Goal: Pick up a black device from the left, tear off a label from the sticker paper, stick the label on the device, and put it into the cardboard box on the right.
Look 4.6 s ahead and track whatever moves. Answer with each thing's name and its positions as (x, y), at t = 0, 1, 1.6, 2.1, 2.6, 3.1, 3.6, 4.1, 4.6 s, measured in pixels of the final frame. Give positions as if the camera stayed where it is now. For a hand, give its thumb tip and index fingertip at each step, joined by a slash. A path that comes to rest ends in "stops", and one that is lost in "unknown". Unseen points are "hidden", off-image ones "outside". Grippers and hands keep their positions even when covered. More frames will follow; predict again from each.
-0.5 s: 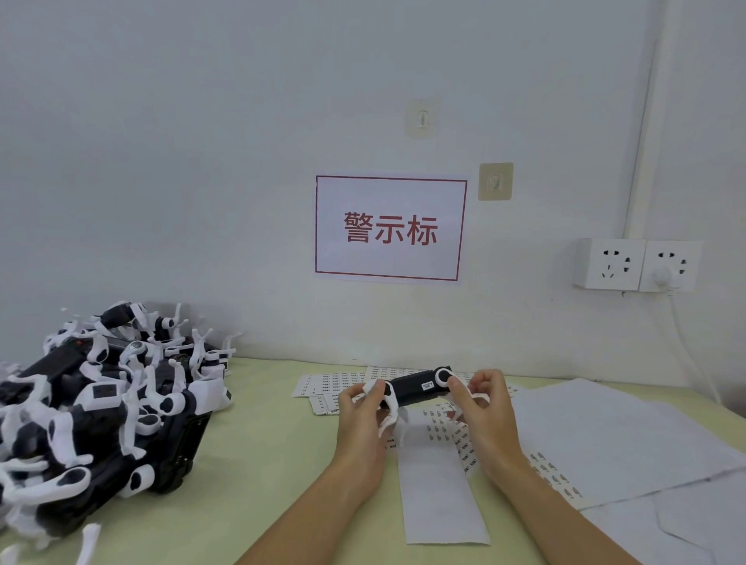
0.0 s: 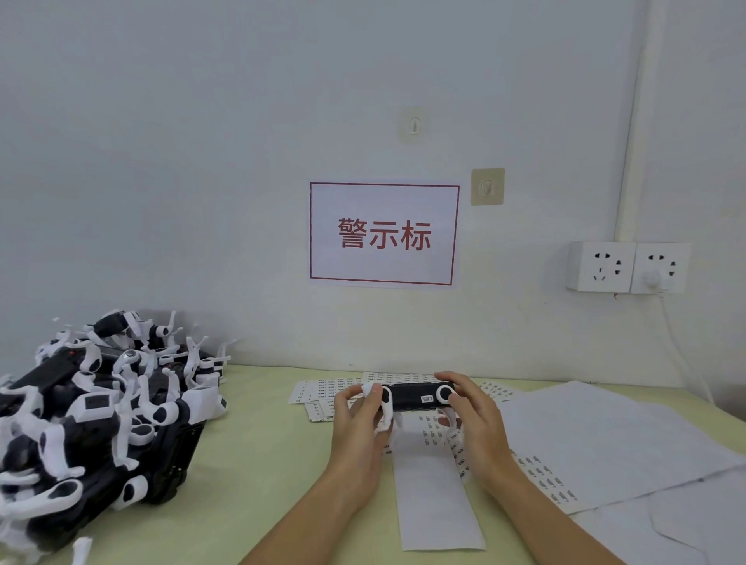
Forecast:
black robot dog toy with white legs: (414, 397) (404, 397) (460, 412) (563, 458) (565, 464) (576, 455) (614, 433) (593, 425) (613, 440)
left hand: (379, 385)/(372, 385) (370, 384)/(378, 385) (439, 408)/(423, 385) (551, 445)/(540, 413) (588, 473)/(577, 462) (590, 468)/(584, 448) (601, 456)/(572, 375) (566, 431)/(552, 393) (568, 423)/(554, 408)
right hand: (448, 392)/(431, 378) (434, 385)/(430, 384) (479, 401)/(464, 395) (591, 481)/(579, 448) (590, 484)/(577, 453) (601, 482)/(584, 438) (636, 466)/(616, 424) (636, 456)/(612, 416) (666, 415)/(626, 433)

